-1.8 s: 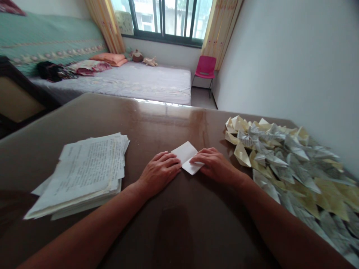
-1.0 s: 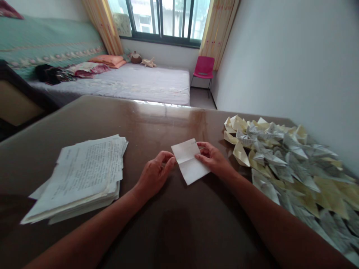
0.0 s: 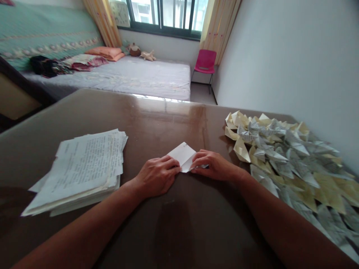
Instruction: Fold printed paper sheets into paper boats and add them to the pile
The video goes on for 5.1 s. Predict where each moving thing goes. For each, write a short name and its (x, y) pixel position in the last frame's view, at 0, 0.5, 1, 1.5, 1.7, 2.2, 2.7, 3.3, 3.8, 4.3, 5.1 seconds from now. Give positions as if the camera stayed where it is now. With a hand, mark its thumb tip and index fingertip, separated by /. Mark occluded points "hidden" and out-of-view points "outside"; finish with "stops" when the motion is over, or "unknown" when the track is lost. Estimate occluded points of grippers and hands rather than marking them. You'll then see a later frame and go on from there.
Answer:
left hand: (175, 175)/(182, 172) (175, 172)/(179, 171) (176, 173)/(183, 169) (177, 175)/(185, 169) (177, 175)/(186, 169) (177, 174)/(185, 169) (176, 174)/(185, 170) (179, 174)/(181, 172) (182, 178)/(185, 178) (181, 165)/(177, 167) (180, 164)/(177, 166)
right hand: (194, 172)/(193, 172) (193, 164)/(200, 168) (193, 163)/(199, 167) (193, 163)/(199, 167) (193, 163)/(199, 167) (192, 170)/(190, 168) (191, 171)/(189, 170) (191, 157)/(189, 160) (193, 170)/(189, 167) (194, 170)/(190, 167) (194, 174)/(187, 172)

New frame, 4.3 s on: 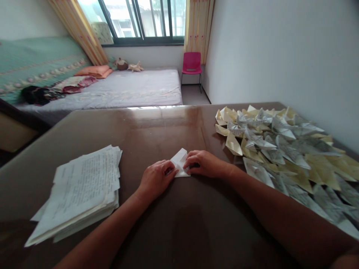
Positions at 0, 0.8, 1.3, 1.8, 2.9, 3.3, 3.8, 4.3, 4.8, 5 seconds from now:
folded white paper sheet: (179, 164) (179, 163) (178, 162) (178, 161) (181, 171) (180, 172) stops
left hand: (176, 169)/(172, 172) (175, 168)/(172, 171) (174, 180)/(181, 173) (174, 178)/(177, 175) (168, 174)/(171, 170) (177, 180)/(175, 172) (178, 186)/(180, 176) (176, 183)/(177, 181) (170, 173)/(170, 175) (169, 171)/(168, 173)
right hand: (189, 172)/(185, 170) (189, 176)/(183, 176) (189, 179)/(185, 178) (183, 175)/(183, 175) (186, 169)/(181, 166) (188, 174)/(181, 170) (187, 183)/(179, 172) (188, 179)/(183, 176) (185, 167)/(185, 170) (186, 166)/(186, 166)

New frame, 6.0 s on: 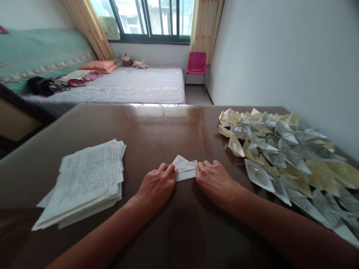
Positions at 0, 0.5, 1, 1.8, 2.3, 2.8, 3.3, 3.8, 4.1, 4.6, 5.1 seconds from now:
folded white paper sheet: (183, 168) (182, 169) (183, 171) (178, 161) (181, 161) (182, 160) stops
left hand: (172, 179)/(177, 173) (167, 176)/(170, 178) (168, 176)/(170, 177) (174, 160)/(172, 160) (175, 171)/(179, 167) (171, 166)/(174, 168) (171, 161)/(170, 162) (172, 162)/(175, 158) (179, 176)/(187, 167) (177, 175)/(184, 167) (177, 170)/(182, 163)
right hand: (200, 176)/(199, 176) (188, 167)/(194, 160) (190, 173)/(194, 167) (180, 169)/(181, 162) (187, 166)/(186, 165) (196, 163)/(193, 165) (196, 161)/(196, 159) (196, 161)/(196, 159) (197, 160)/(196, 159) (202, 171)/(200, 172) (196, 164)/(197, 162)

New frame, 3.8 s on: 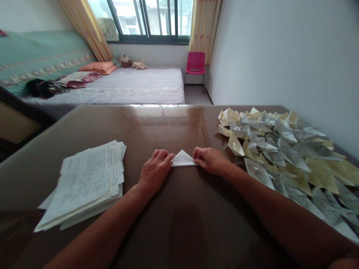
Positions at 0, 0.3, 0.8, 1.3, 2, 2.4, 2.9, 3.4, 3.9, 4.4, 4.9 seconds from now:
folded white paper sheet: (183, 159) (184, 158) (184, 159) (184, 158) (181, 164) (179, 165) (181, 166) (180, 165) (174, 168) stops
left hand: (173, 163)/(175, 158) (180, 176)/(187, 167) (177, 176)/(184, 167) (177, 170)/(182, 163) (178, 173)/(182, 169) (179, 172)/(181, 169) (179, 169)/(183, 162) (179, 168)/(180, 156) (178, 166)/(179, 162) (178, 164)/(177, 157) (179, 165)/(178, 156)
right hand: (196, 161)/(196, 159) (197, 160)/(196, 159) (202, 170)/(200, 172) (196, 164)/(197, 162) (192, 169)/(193, 158) (191, 165)/(189, 162) (190, 162)/(189, 164) (188, 161)/(189, 161) (189, 161)/(185, 159) (190, 159)/(188, 158) (186, 163)/(184, 163)

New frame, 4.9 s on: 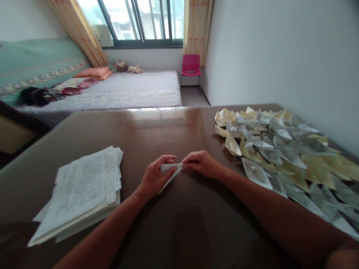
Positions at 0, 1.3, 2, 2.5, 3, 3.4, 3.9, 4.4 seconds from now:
folded white paper sheet: (171, 171) (180, 172) (181, 171) (181, 170) (181, 173) (181, 173) (183, 172) (176, 165)
left hand: (177, 168)/(175, 160) (173, 176)/(180, 176) (175, 173)/(184, 165) (171, 171)/(181, 162) (172, 174)/(185, 165) (178, 176)/(186, 168) (187, 186)/(188, 170) (174, 168)/(177, 167)
right hand: (184, 166)/(182, 166) (191, 158)/(188, 158) (192, 157)/(192, 160) (188, 161)/(190, 161) (189, 162)/(186, 163) (192, 164)/(187, 165) (193, 159)/(183, 159) (189, 162)/(186, 162)

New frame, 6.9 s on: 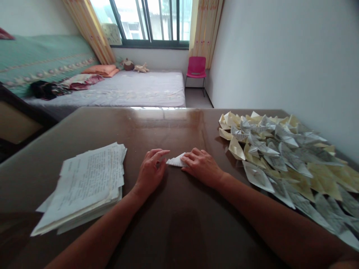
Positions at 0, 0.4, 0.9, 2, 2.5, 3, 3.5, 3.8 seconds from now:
folded white paper sheet: (179, 161) (179, 160) (175, 157) (180, 171) (183, 171) stops
left hand: (166, 159)/(170, 152) (167, 158)/(167, 155) (177, 164)/(174, 158) (178, 168)/(178, 155) (179, 171)/(180, 153) (174, 171)/(181, 156) (173, 173)/(178, 175) (171, 175)/(175, 179)
right hand: (183, 170)/(182, 161) (183, 168)/(183, 160) (183, 163)/(179, 161) (180, 172)/(177, 164) (183, 168)/(176, 159) (187, 167)/(182, 157) (194, 173)/(187, 173) (195, 175)/(189, 175)

